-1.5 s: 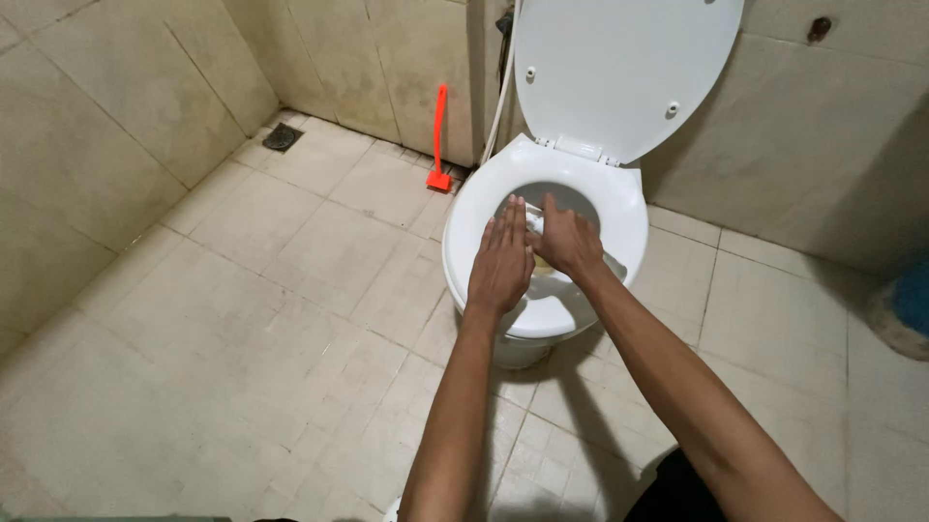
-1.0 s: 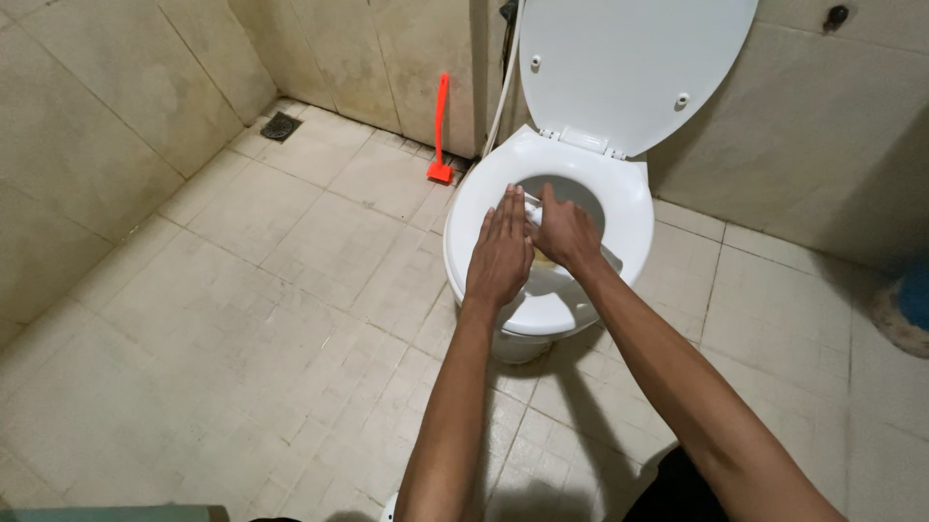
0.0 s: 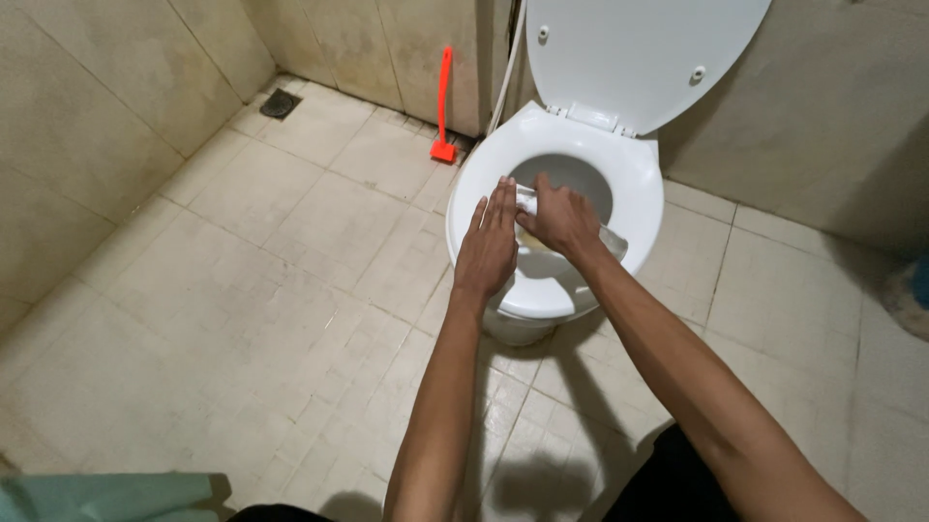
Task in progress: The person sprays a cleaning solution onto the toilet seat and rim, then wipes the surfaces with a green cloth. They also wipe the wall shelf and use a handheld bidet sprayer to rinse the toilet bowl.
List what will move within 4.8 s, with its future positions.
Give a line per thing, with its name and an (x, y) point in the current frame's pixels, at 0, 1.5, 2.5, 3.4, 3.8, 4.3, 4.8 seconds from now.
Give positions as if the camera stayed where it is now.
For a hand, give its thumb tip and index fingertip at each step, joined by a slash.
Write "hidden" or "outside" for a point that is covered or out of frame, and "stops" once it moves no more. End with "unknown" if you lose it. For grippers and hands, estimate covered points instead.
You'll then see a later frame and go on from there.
clear spray bottle with white trigger: (569, 223) (558, 222) (610, 236) (674, 256) (685, 260) (674, 256) (646, 242)
left hand: (505, 235)/(508, 182) (498, 226)/(501, 177) (543, 240)/(550, 189) (610, 244)/(626, 200) (619, 252)/(637, 207) (606, 246)/(625, 202) (567, 244)/(584, 198)
right hand: (519, 216)/(538, 190) (510, 209)/(531, 187) (560, 223)/(583, 201) (627, 232)/(653, 218) (637, 241)/(660, 224) (624, 236)/(651, 222) (595, 227)/(621, 208)

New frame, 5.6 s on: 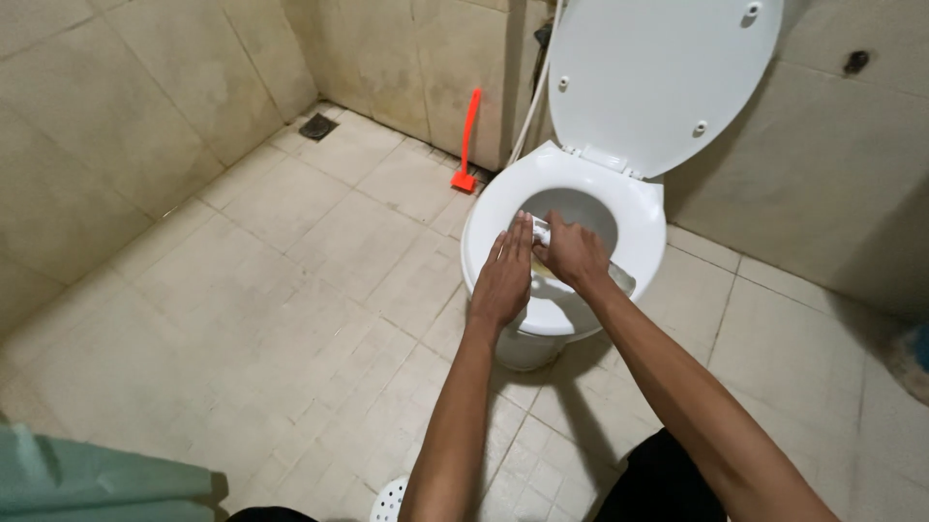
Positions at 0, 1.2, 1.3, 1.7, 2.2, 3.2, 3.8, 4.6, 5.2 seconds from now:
clear spray bottle with white trigger: (581, 257) (523, 256) (523, 257) (518, 257) (520, 254) (568, 267) (617, 311) (644, 329) (646, 319)
left hand: (516, 265)/(524, 218) (456, 267)/(460, 219) (455, 267)/(459, 220) (448, 266)/(456, 217) (449, 260)/(457, 211) (502, 269)/(509, 214) (545, 307)/(564, 248) (567, 315)/(591, 262) (574, 315)/(595, 257)
right hand: (534, 246)/(551, 222) (472, 244)/(494, 223) (475, 245)/(495, 226) (469, 241)/(491, 222) (474, 233)/(495, 223) (524, 240)/(549, 227) (573, 277)/(602, 268) (597, 291)/(628, 285) (599, 279)/(627, 277)

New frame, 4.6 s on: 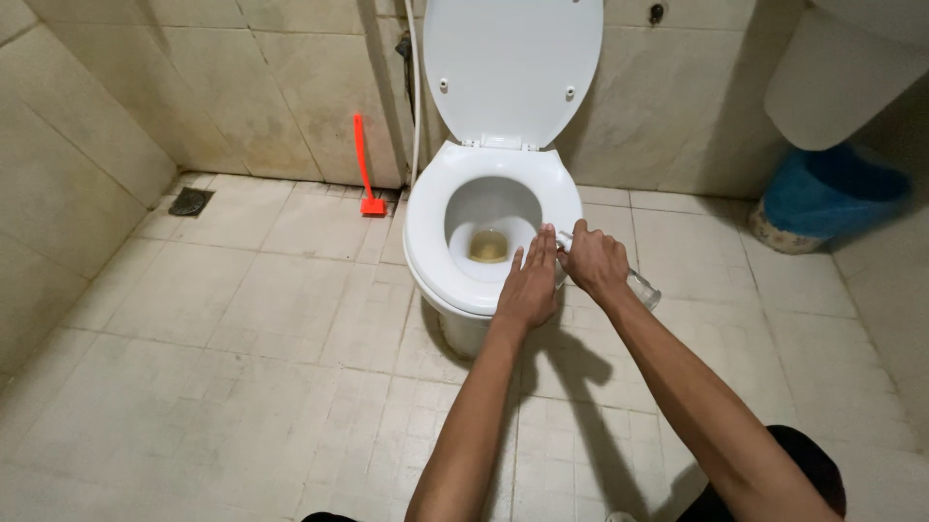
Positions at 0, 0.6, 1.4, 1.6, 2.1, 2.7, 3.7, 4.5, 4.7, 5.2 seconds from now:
clear spray bottle with white trigger: (608, 270) (608, 261) (605, 250) (598, 244) (586, 238) (573, 237) (541, 237) (527, 236) (522, 237) (518, 240)
left hand: (544, 282)/(548, 228) (550, 279)/(552, 222) (550, 272)/(547, 220) (545, 268)/(543, 218) (541, 260)/(540, 210) (533, 260)/(532, 211) (499, 264)/(493, 213) (480, 271)/(474, 218) (477, 272)/(469, 220) (473, 275)/(463, 223)
right hand: (559, 253)/(581, 238) (558, 241)/(579, 231) (557, 239)/(582, 221) (553, 235)/(578, 215) (544, 226)/(566, 217) (535, 227)/(551, 232) (496, 221)/(516, 219) (481, 230)/(501, 225) (477, 228)/(495, 222) (470, 234)/(490, 226)

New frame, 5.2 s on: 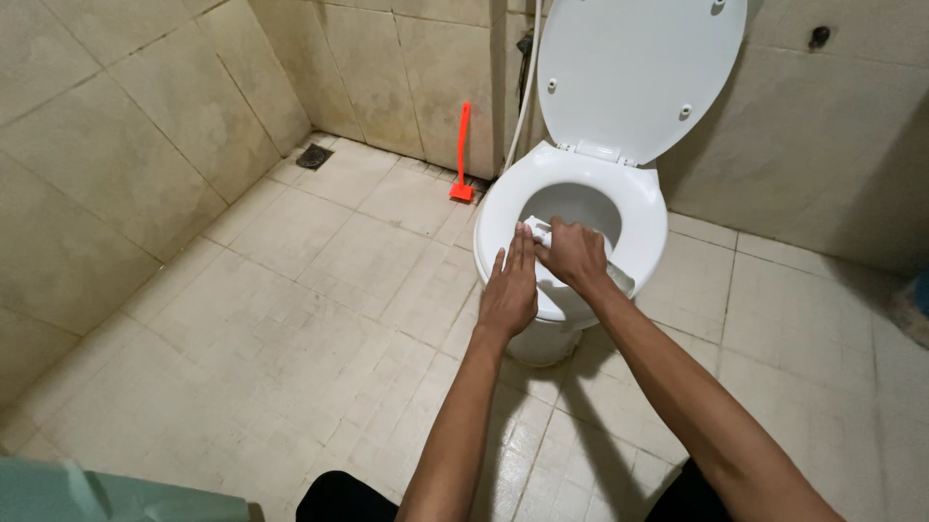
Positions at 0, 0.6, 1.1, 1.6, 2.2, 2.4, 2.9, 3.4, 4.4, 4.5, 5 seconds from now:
left hand: (521, 282)/(523, 228) (519, 282)/(518, 231) (521, 279)/(523, 223) (517, 281)/(521, 226) (511, 285)/(517, 231) (510, 282)/(517, 232) (504, 286)/(509, 238) (500, 290)/(502, 242) stops
right hand: (530, 241)/(554, 236) (541, 250)/(540, 225) (539, 255)/(549, 217) (540, 253)/(546, 221) (540, 259)/(546, 225) (542, 259)/(550, 232) (540, 265)/(543, 243) (531, 266)/(531, 240) (530, 270)/(529, 238) (530, 268)/(533, 243) (533, 266)/(544, 250)

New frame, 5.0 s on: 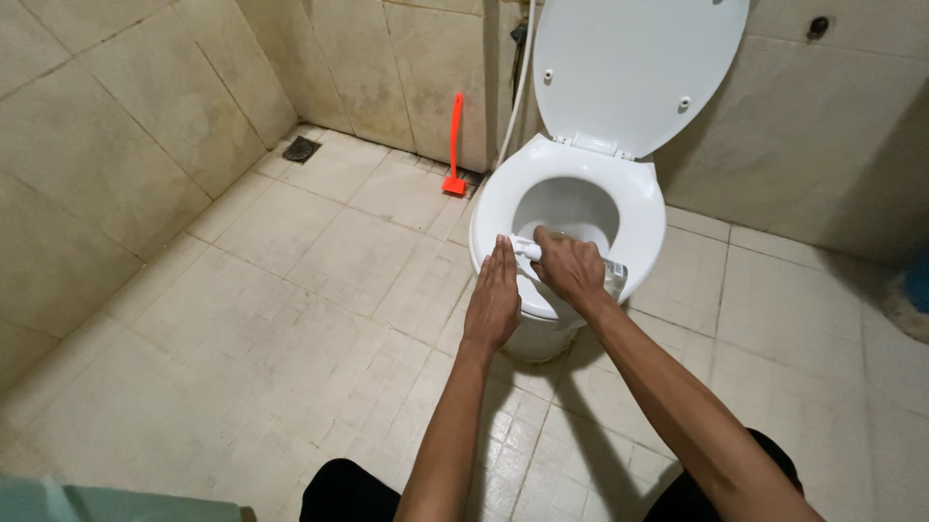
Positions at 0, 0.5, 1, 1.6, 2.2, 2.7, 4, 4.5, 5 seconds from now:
clear spray bottle with white trigger: (569, 262) (588, 266) (610, 271) (654, 276) (685, 293) (692, 293) (555, 273) (542, 277) (550, 262)
left hand: (506, 288)/(504, 241) (525, 287)/(527, 238) (549, 284)/(554, 238) (589, 282)/(598, 237) (612, 298)/(626, 249) (616, 301)/(632, 248) (487, 298)/(486, 245) (474, 302)/(472, 251) (487, 290)/(484, 238)
right hand: (534, 261)/(545, 244) (556, 263)/(566, 243) (577, 265)/(588, 246) (619, 265)/(634, 243) (647, 283)/(656, 254) (656, 280)/(668, 258) (525, 268)/(527, 248) (510, 271)/(511, 252) (519, 253)/(524, 239)

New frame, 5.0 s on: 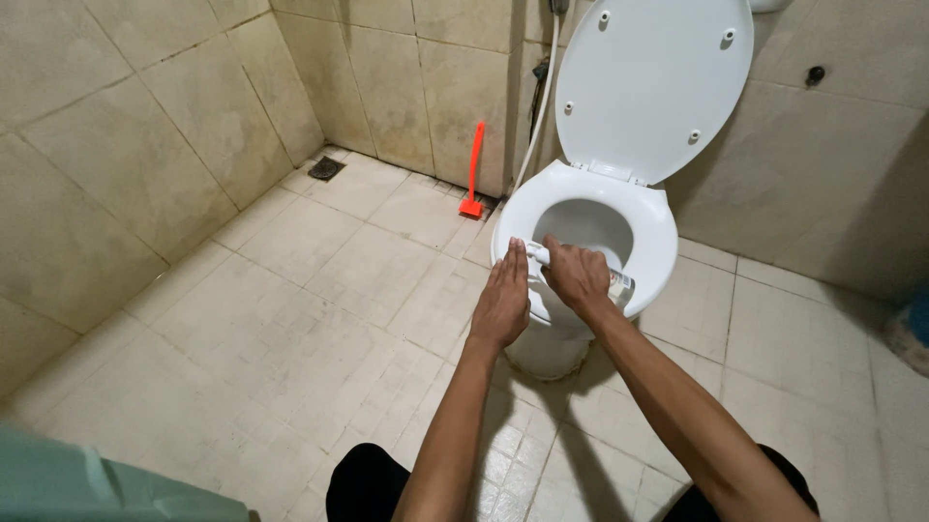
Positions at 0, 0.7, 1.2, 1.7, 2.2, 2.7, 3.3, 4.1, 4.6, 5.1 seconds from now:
clear spray bottle with white trigger: (575, 270) (622, 272) (670, 287) (711, 310) (710, 321) (698, 302) (761, 88) hidden outside outside
left hand: (517, 292)/(517, 244) (563, 287)/(568, 236) (609, 295)/(615, 246) (641, 310)/(653, 262) (647, 320)/(657, 273) (648, 305)/(651, 256) (823, 45)/outside unknown
right hand: (545, 261)/(551, 248) (587, 265)/(597, 241) (635, 275)/(646, 254) (671, 292)/(686, 274) (672, 303)/(684, 281) (655, 281)/(674, 261) (753, 54)/(749, 44) unknown

